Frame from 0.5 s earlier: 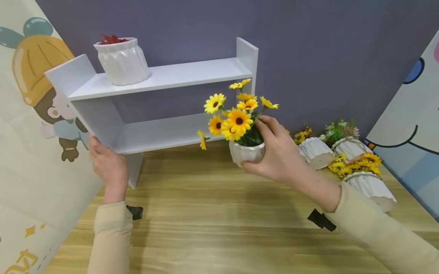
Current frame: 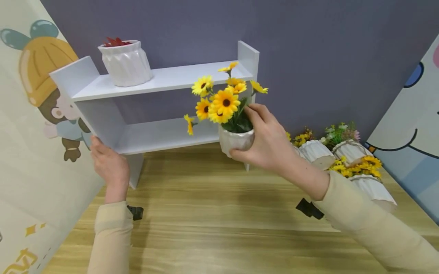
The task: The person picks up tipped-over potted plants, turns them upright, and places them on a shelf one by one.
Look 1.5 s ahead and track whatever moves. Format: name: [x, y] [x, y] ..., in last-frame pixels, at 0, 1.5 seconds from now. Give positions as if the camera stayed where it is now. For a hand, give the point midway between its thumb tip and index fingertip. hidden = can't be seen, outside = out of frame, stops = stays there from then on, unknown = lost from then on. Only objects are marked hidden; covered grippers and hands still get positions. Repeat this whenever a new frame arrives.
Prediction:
yellow sunflowers in white ribbed pot: [235, 135] [198, 72]
right hand: [239, 129] [200, 70]

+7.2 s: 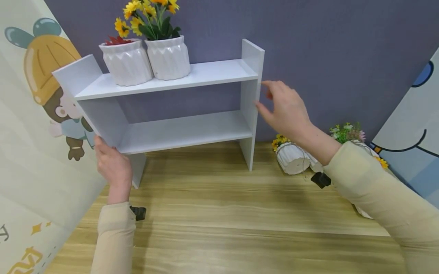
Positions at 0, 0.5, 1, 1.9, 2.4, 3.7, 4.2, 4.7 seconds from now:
yellow daisies in white pot with twine: [288, 152] [288, 152] [288, 152] [283, 152] [282, 151] [279, 154] [274, 155] [276, 158]
right hand: [262, 93] [270, 111] [278, 133] [284, 149] [282, 154] [285, 157] [283, 159] [285, 161]

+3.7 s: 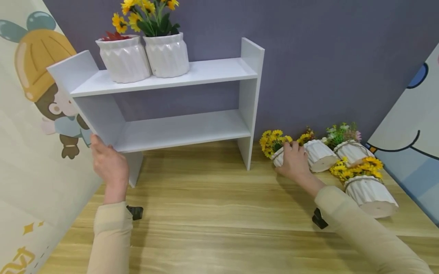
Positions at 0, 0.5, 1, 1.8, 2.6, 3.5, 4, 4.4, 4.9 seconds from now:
yellow daisies in white pot with twine: [279, 153] [274, 155] [276, 158] [280, 160] [287, 162] stops
right hand: [283, 157] [281, 158] [282, 161] [289, 157] [292, 161] [295, 157] [293, 158] stops

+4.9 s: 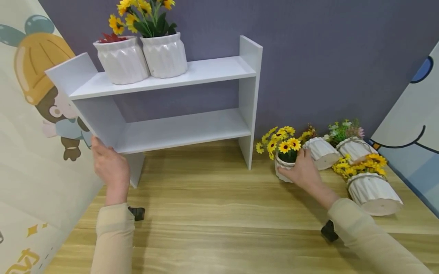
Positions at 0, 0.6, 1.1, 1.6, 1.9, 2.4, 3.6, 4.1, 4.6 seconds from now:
yellow daisies in white pot with twine: [285, 162] [281, 160] [279, 150] [274, 141] [271, 136] [270, 124] [247, 85] [239, 58] [229, 37]
right hand: [293, 158] [286, 155] [285, 144] [281, 135] [277, 129] [275, 116] [253, 73] [246, 48] [237, 28]

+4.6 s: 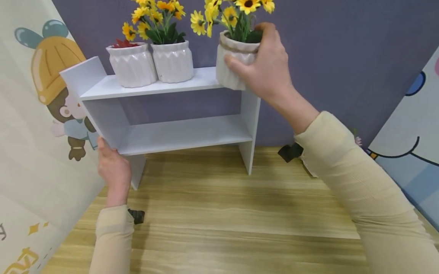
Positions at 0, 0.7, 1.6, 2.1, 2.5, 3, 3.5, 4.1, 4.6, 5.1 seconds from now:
yellow daisies in white pot with twine: [238, 47] [221, 45] [219, 48] [219, 47] [224, 48] stops
right hand: [244, 39] [226, 34] [223, 39] [223, 37] [232, 34] [243, 42] [261, 66] [282, 93] [291, 113] [304, 127]

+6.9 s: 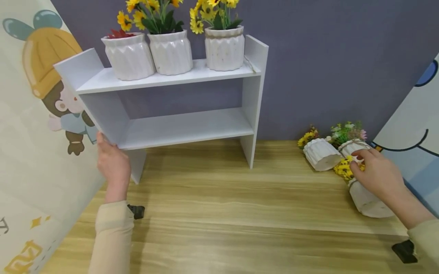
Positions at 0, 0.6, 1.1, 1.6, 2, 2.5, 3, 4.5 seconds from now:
yellow-orange daisies in white pot with twine: [361, 186] [365, 182] [364, 182] [362, 181] [366, 182] [363, 183] [358, 180] [363, 195]
right hand: [356, 160] [356, 175] [362, 182] [362, 189] [365, 191] [363, 191] [357, 182] [363, 194]

